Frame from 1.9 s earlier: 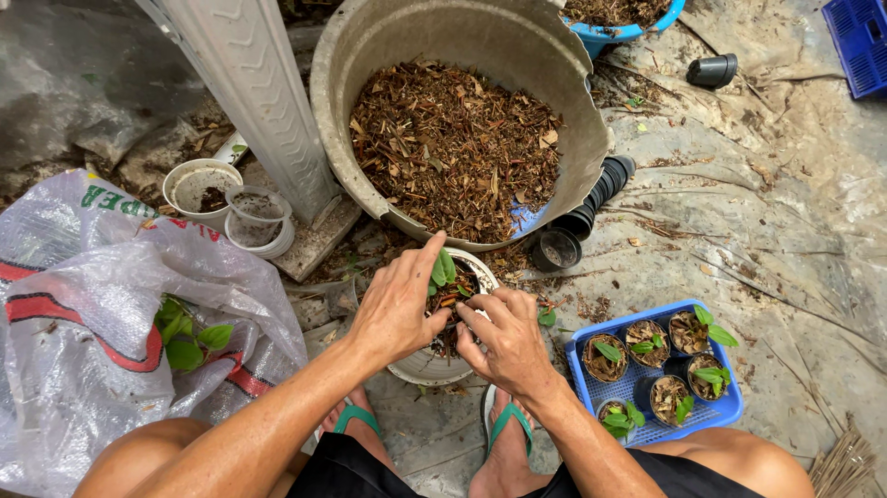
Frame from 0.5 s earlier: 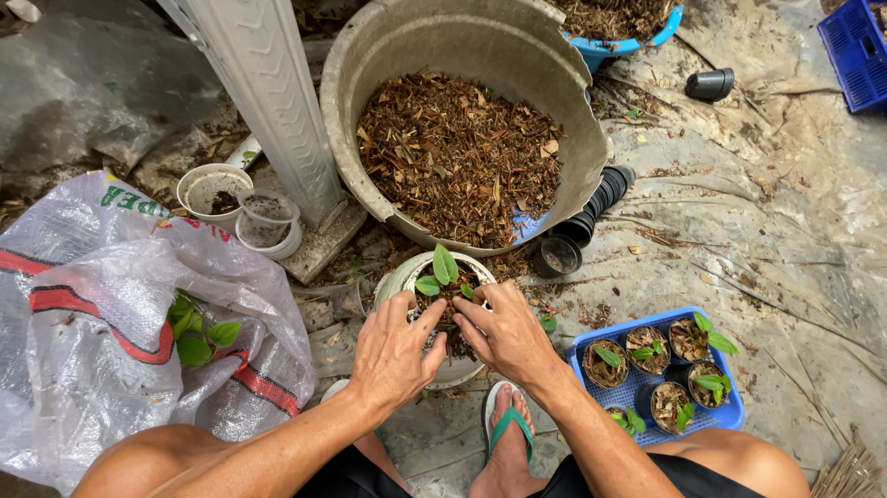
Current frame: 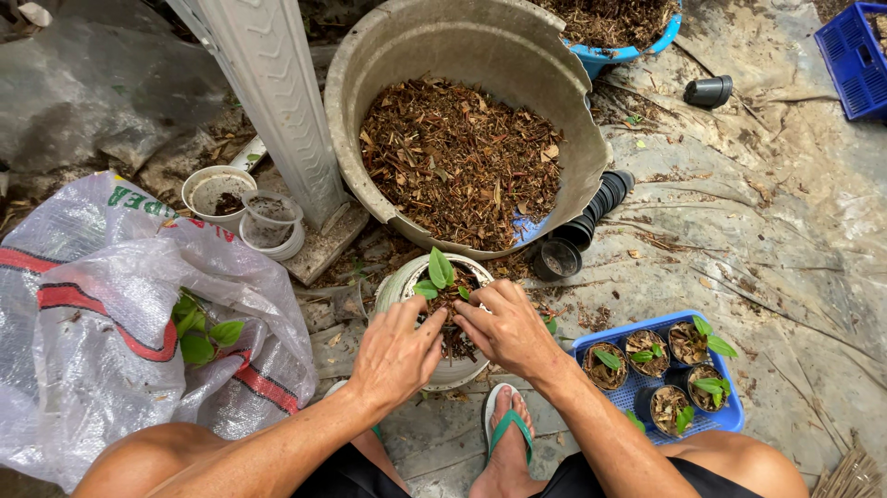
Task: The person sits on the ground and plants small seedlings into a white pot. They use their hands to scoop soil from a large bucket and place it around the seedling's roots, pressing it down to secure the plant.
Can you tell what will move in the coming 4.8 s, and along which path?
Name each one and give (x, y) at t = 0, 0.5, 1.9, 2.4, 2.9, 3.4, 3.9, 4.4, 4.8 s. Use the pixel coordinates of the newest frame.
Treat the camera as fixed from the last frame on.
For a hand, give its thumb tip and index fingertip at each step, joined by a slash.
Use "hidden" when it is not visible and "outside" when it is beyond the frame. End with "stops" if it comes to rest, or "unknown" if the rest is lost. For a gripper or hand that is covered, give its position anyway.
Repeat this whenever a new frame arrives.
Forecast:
left hand: (438, 342)/(440, 308) (422, 340)/(437, 317) (429, 292)/(411, 266) (438, 294)/(410, 268) (444, 296)/(414, 268) (447, 306)/(413, 265) (448, 305)/(424, 267) stops
right hand: (460, 324)/(456, 303) (467, 337)/(458, 313) (466, 276)/(467, 260) (451, 336)/(443, 316) (473, 317)/(464, 304) (465, 330)/(456, 308) (458, 326)/(458, 310) (479, 307)/(474, 293) (478, 300)/(478, 284)

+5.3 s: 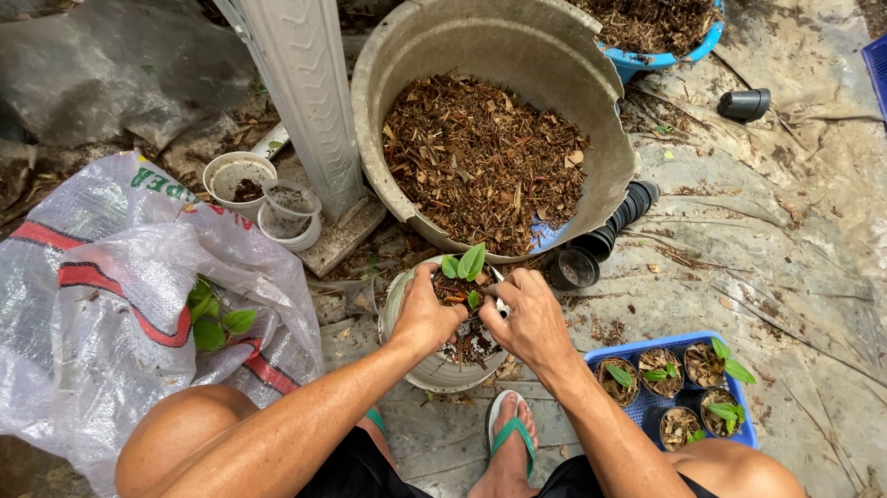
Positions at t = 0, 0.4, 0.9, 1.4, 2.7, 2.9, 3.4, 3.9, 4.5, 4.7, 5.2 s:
right hand: (489, 301)/(492, 290) (464, 294)/(457, 268) (453, 289)/(456, 275) (498, 308)/(499, 300) (468, 327)/(464, 311) (471, 330)/(466, 313) (458, 336)/(468, 322) (469, 331)/(480, 314) stops

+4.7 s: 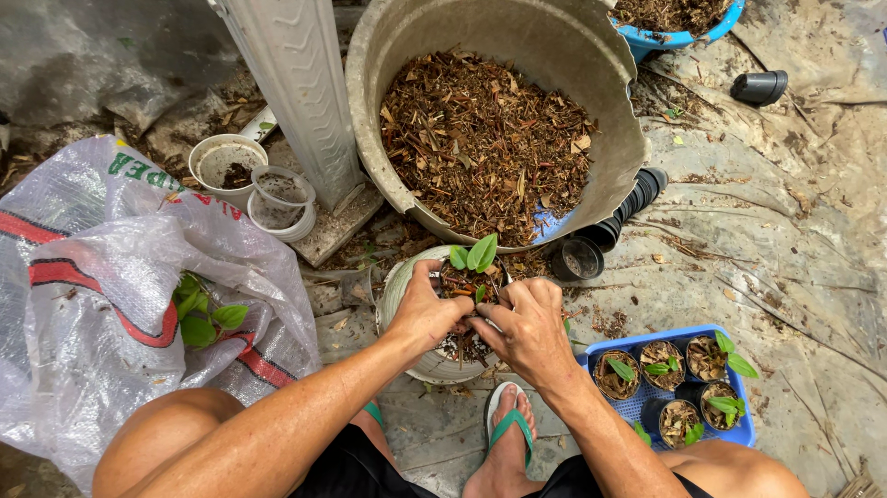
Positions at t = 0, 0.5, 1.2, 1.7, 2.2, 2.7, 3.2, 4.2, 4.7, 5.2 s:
left hand: (467, 304)/(438, 266) (468, 306)/(440, 253) (471, 253)/(468, 252) (485, 260)/(477, 257) (498, 259)/(493, 273) (505, 296)/(494, 291) (497, 312)/(495, 287) (486, 320)/(490, 284) stops
right hand: (475, 326)/(483, 308) (476, 329)/(482, 312) (541, 244)/(530, 230) (517, 240)/(530, 237) (522, 158)/(537, 145) (507, 175)/(510, 158) (551, 179)/(551, 167) (504, 263)/(470, 215) (525, 205)/(516, 178) (511, 273)/(501, 254)

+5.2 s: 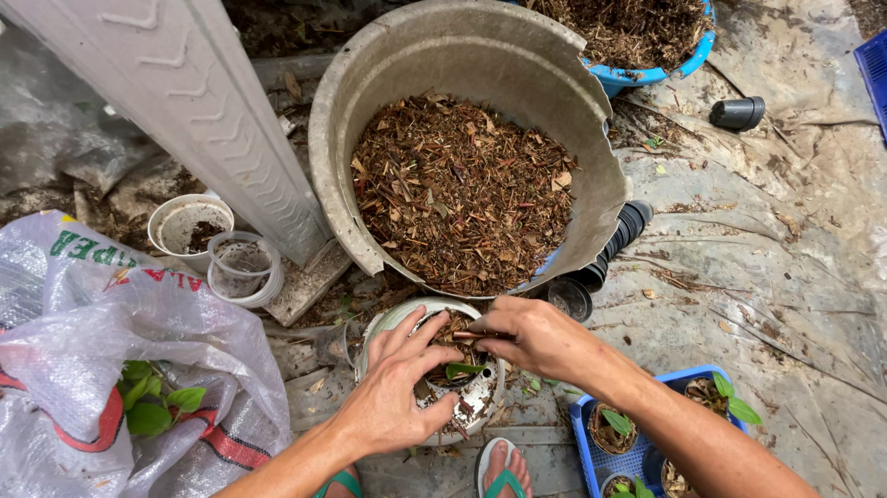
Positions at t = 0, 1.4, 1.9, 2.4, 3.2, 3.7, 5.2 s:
reddish-brown twig: (468, 335) (497, 383) (463, 387) (459, 385) (451, 383) hidden hidden
left hand: (448, 404)/(456, 361) (461, 378)/(455, 334) (460, 363)/(452, 336) (460, 364)/(454, 333) (443, 395)/(438, 370) (450, 400)/(449, 387) (452, 386)/(465, 354)
right hand: (480, 351)/(469, 329) (516, 395)/(513, 379) (488, 403)/(472, 384) (482, 398)/(466, 378) (478, 397)/(467, 379) (467, 398)/(473, 384) (500, 364)/(493, 335)

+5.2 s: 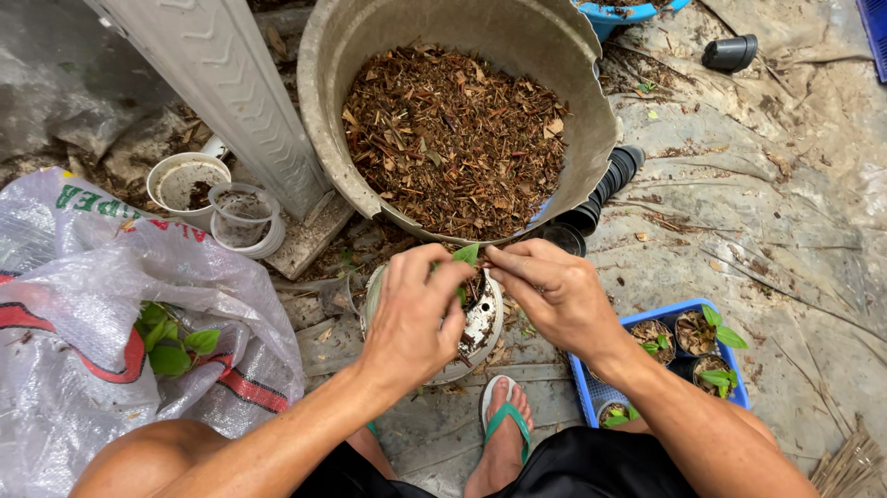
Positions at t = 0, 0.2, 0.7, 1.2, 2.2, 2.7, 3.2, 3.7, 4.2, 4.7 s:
handful of bark chips: hidden hidden hidden hidden hidden hidden hidden hidden (509, 210) (539, 191)
left hand: (452, 304)/(463, 273) (446, 306)/(476, 281) (454, 303)/(474, 257) (453, 290)/(461, 238) (452, 305)/(446, 232) (451, 302)/(421, 224) (447, 298)/(409, 231) (450, 299)/(423, 245) (445, 292)/(429, 251) (452, 289)/(440, 247)
right hand: (497, 278)/(488, 251) (502, 291)/(494, 266) (496, 315)/(486, 300) (480, 339)/(455, 314) (468, 327)/(471, 311) (495, 295)/(494, 292) (533, 202)/(527, 201) (496, 249)/(508, 238) (503, 230)/(503, 214) (524, 206)/(523, 184)

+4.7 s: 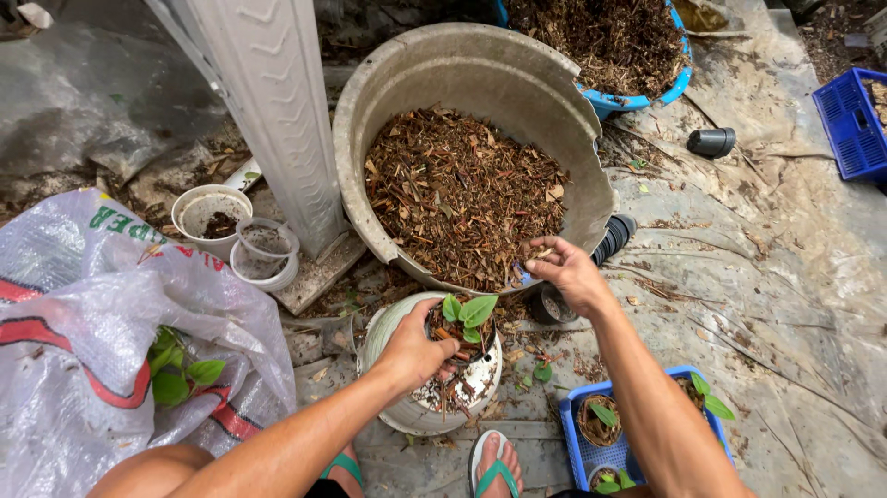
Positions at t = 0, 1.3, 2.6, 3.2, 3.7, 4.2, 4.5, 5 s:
handful of bark chips: (542, 255) (464, 350) (467, 351) (481, 357) (493, 362) (509, 320) (507, 326) (503, 326)
right hand: (528, 267)/(528, 245) (479, 372)/(464, 346) (487, 371)/(474, 352) (482, 369)/(468, 353) (474, 358)/(467, 337) (519, 328)/(517, 314) (518, 333)/(517, 321) (506, 335)/(508, 320)

